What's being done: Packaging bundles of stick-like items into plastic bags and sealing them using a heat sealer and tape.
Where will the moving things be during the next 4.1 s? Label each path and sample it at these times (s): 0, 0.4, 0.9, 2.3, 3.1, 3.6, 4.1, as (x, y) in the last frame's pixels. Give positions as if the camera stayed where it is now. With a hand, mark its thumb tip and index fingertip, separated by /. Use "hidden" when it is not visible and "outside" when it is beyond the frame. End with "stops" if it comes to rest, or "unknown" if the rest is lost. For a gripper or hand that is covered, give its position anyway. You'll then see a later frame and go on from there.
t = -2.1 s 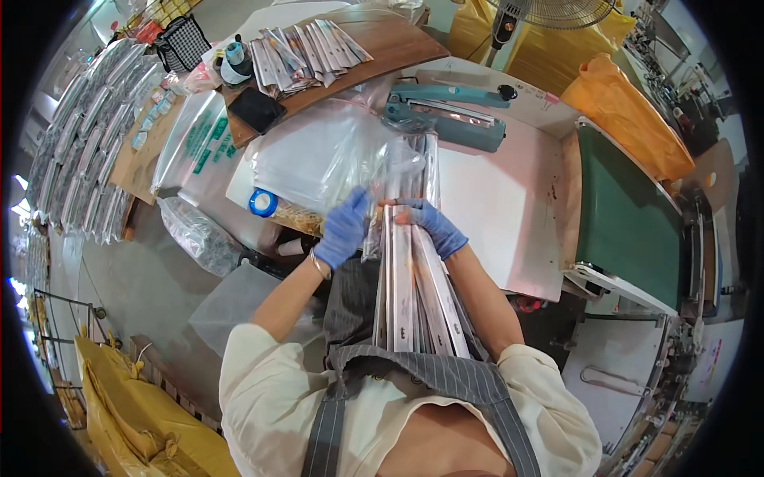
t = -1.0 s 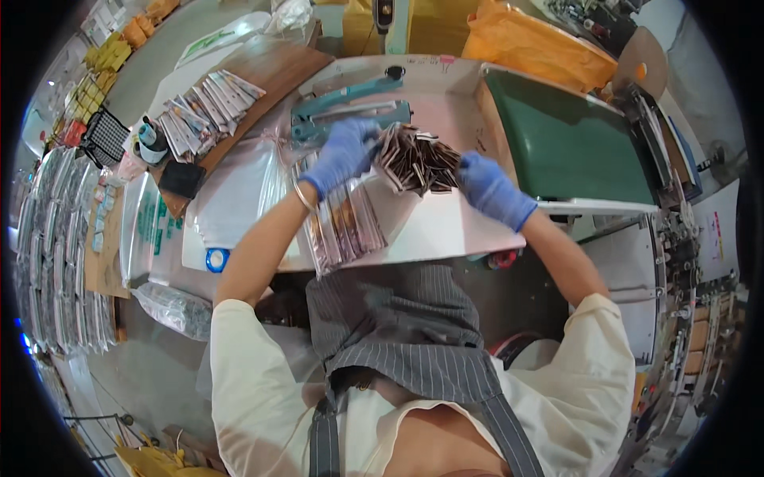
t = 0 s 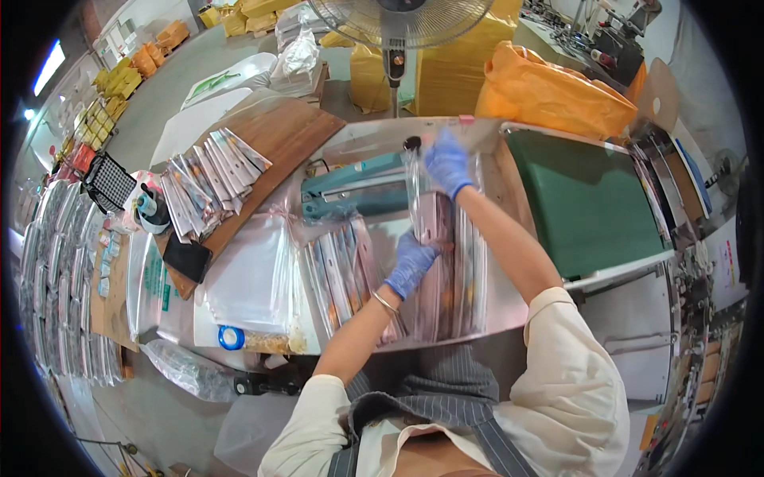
bundle of long printed packets: (446, 262) (372, 256) (362, 274) (274, 449) (282, 433) stops
small clear plastic bag: (446, 250) (372, 250) (363, 267) (270, 450) (275, 435) hidden hidden
bagged bundle of printed packets: (347, 280) (347, 280) hidden (291, 441) (281, 441) hidden hidden
large open translucent sack: (253, 432) (253, 432) hidden (290, 443) (271, 417) (260, 439) (260, 439)
small clear plastic bag: hidden hidden hidden hidden hidden (254, 284) (278, 282)
left hand: (453, 243)/(441, 227) (351, 228)/(358, 229) (340, 240)/(346, 230) (239, 460)/(233, 443) (221, 451)/(204, 429) (244, 283)/(242, 278) (260, 288)/(260, 293)
right hand: (422, 135)/(424, 133) (410, 150)/(409, 145) (405, 160)/(409, 154) (298, 438)/(281, 420) (319, 425)/(319, 420) (345, 406)/(338, 403) (312, 295)/(316, 296)

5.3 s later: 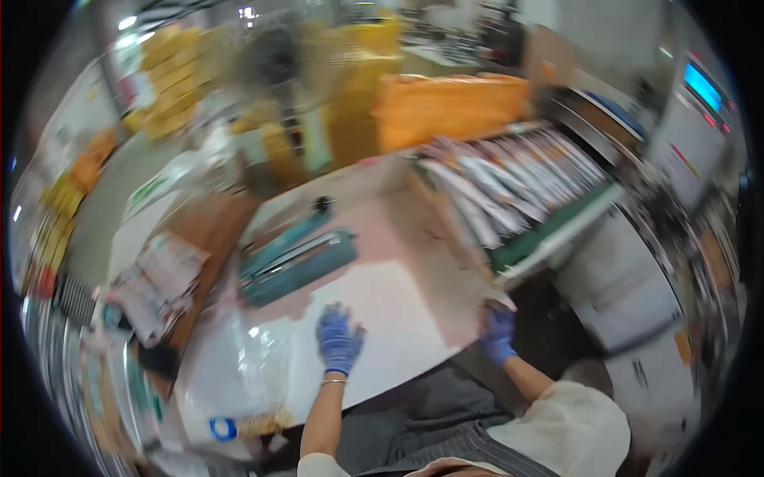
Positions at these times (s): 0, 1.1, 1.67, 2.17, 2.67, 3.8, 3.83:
bundle of long printed packets: (513, 181) (524, 175) (511, 187) (437, 252) (437, 377) (398, 427) (396, 426)
left hand: (359, 327)/(349, 309) (388, 269)/(374, 257) (428, 258)/(414, 248) (408, 234)/(374, 244) (434, 391)/(417, 372) (373, 394)/(378, 384) (363, 395)/(364, 387)
right hand: (484, 321)/(487, 308) (577, 154)/(585, 149) (549, 173)/(550, 173) (427, 218)/(444, 218) (443, 378)/(435, 358) (374, 365)/(360, 368) (373, 366)/(361, 370)

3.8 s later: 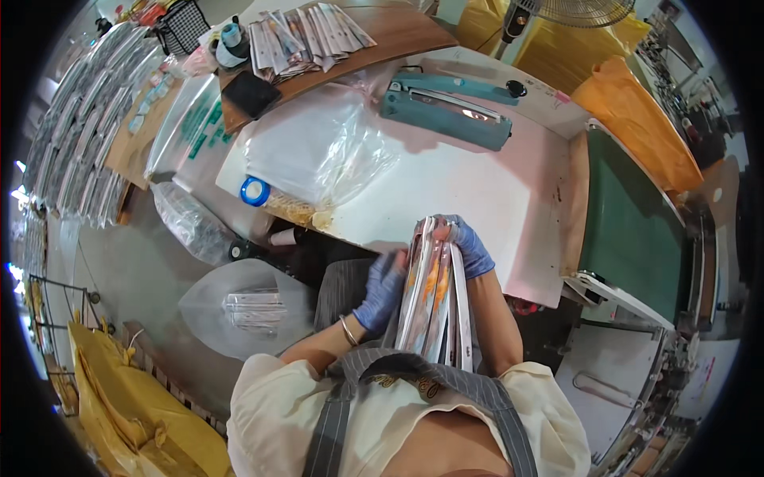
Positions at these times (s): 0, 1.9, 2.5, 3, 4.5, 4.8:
small clear plastic bag: (343, 153) (434, 278) (440, 178) (438, 167) (384, 190) (398, 156)
bundle of long printed packets: (434, 293) (436, 286) (445, 178) (441, 177) (384, 193) (399, 156)
small clear plastic bag: hidden hidden hidden hidden (304, 154) (321, 138)
left hand: (402, 250)/(406, 245) (386, 278)/(391, 277) (394, 149)/(379, 136) (461, 209)/(460, 158) (294, 140)/(290, 139) (345, 159)/(344, 163)
right hand: (440, 231)/(424, 227) (482, 309)/(475, 281) (526, 165)/(530, 152) (472, 119)/(471, 106) (396, 195)/(408, 169) (354, 167)/(358, 162)

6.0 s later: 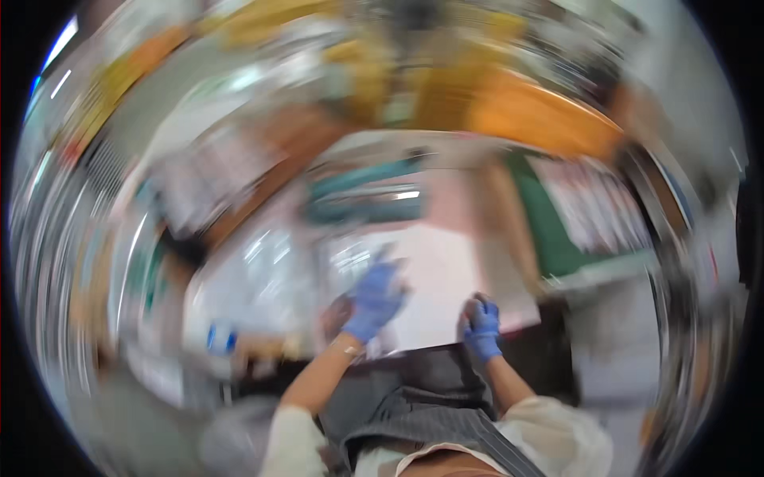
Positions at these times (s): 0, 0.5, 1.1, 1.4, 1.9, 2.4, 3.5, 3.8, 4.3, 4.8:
bundle of long printed packets: (591, 205) (591, 205) (591, 205) (591, 205) (591, 205) (581, 211) (480, 240) (472, 262) (512, 257) (441, 378)
left hand: (407, 281)/(408, 261) (391, 297)/(397, 271) (409, 238)/(390, 219) (408, 238)/(392, 219) (407, 243)/(394, 222) (473, 248)/(459, 227) (484, 216)/(440, 204) (468, 244)/(459, 236) (484, 313)/(452, 200) (400, 348)/(394, 335)
right hand: (469, 316)/(474, 302) (480, 319)/(493, 307) (484, 316)/(495, 304) (485, 317)/(496, 305) (488, 325)/(495, 307) (635, 219)/(645, 224) (487, 208)/(499, 208) (474, 238)/(460, 242) (496, 307)/(517, 208) (411, 323)/(400, 323)

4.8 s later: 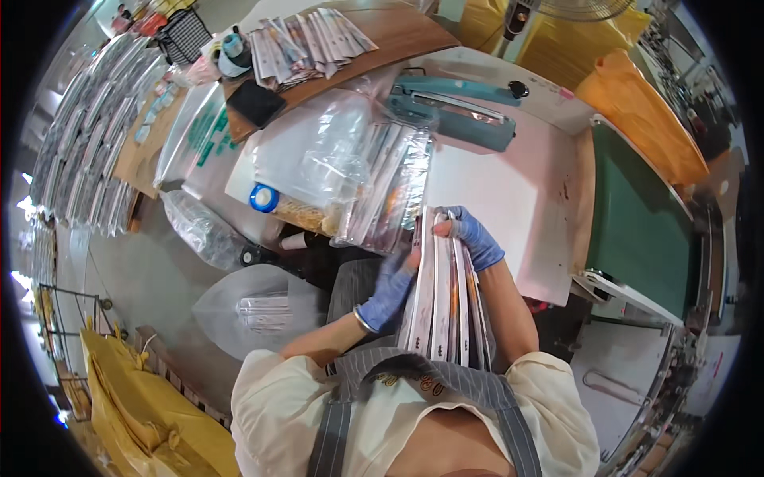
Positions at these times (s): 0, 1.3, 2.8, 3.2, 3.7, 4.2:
teal heat sealer: (452, 111) (452, 111) (428, 101) (451, 110) stops
large open translucent sack: (255, 311) (255, 311) (255, 311) (255, 311) (255, 311) (282, 325)
small clear plastic bag: (387, 187) (387, 187) (387, 187) (381, 219) (373, 265) (252, 346)
bundle of long printed packets: (387, 191) (387, 191) (387, 191) (382, 221) (374, 265) (252, 346)
small clear plastic bag: (335, 145) (495, 184) (424, 179) (384, 173) (358, 255) (243, 338)
bundle of long printed packets: (444, 290) (511, 196) (430, 180) (391, 176) (346, 270) (240, 345)
left hand: (420, 250)/(421, 239) (448, 126)/(451, 114) (428, 143)/(428, 129) (372, 137)/(368, 114) (356, 314)/(326, 265) (229, 321)/(221, 302)
right hand: (440, 228)/(429, 226) (562, 208)/(563, 204) (494, 90)/(490, 89) (403, 159)/(438, 155) (409, 301)/(408, 273) (280, 341)/(265, 303)

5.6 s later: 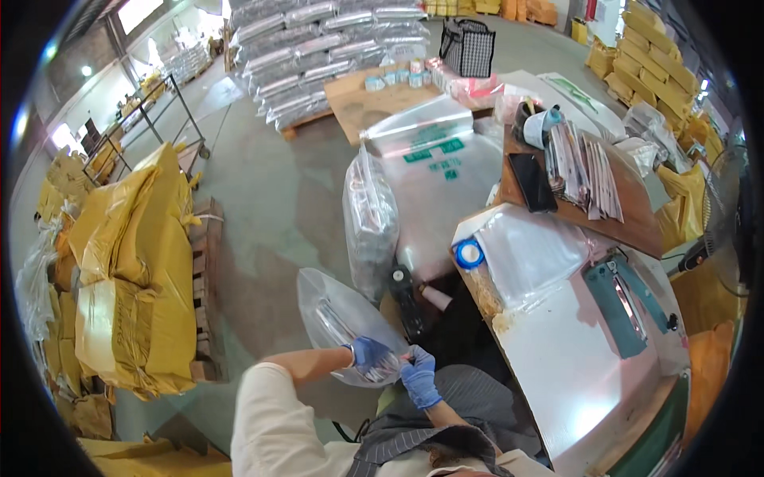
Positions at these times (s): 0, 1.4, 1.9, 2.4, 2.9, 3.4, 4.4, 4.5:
large open translucent sack: (349, 328) (393, 370) (393, 370) hidden hidden hidden hidden hidden
large full clear sack of packets: (370, 221) (346, 198) (331, 214) (211, 56) (219, 4) outside outside outside
left hand: (373, 368)/(387, 352) (240, 472)/(225, 449) (155, 327)/(156, 324) (193, 132)/(201, 134) (191, 42)/(203, 40) outside outside outside
right hand: (402, 352)/(405, 357) (369, 225)/(383, 229) (356, 214)/(366, 230) (228, 43)/(237, 46) outside outside outside outside

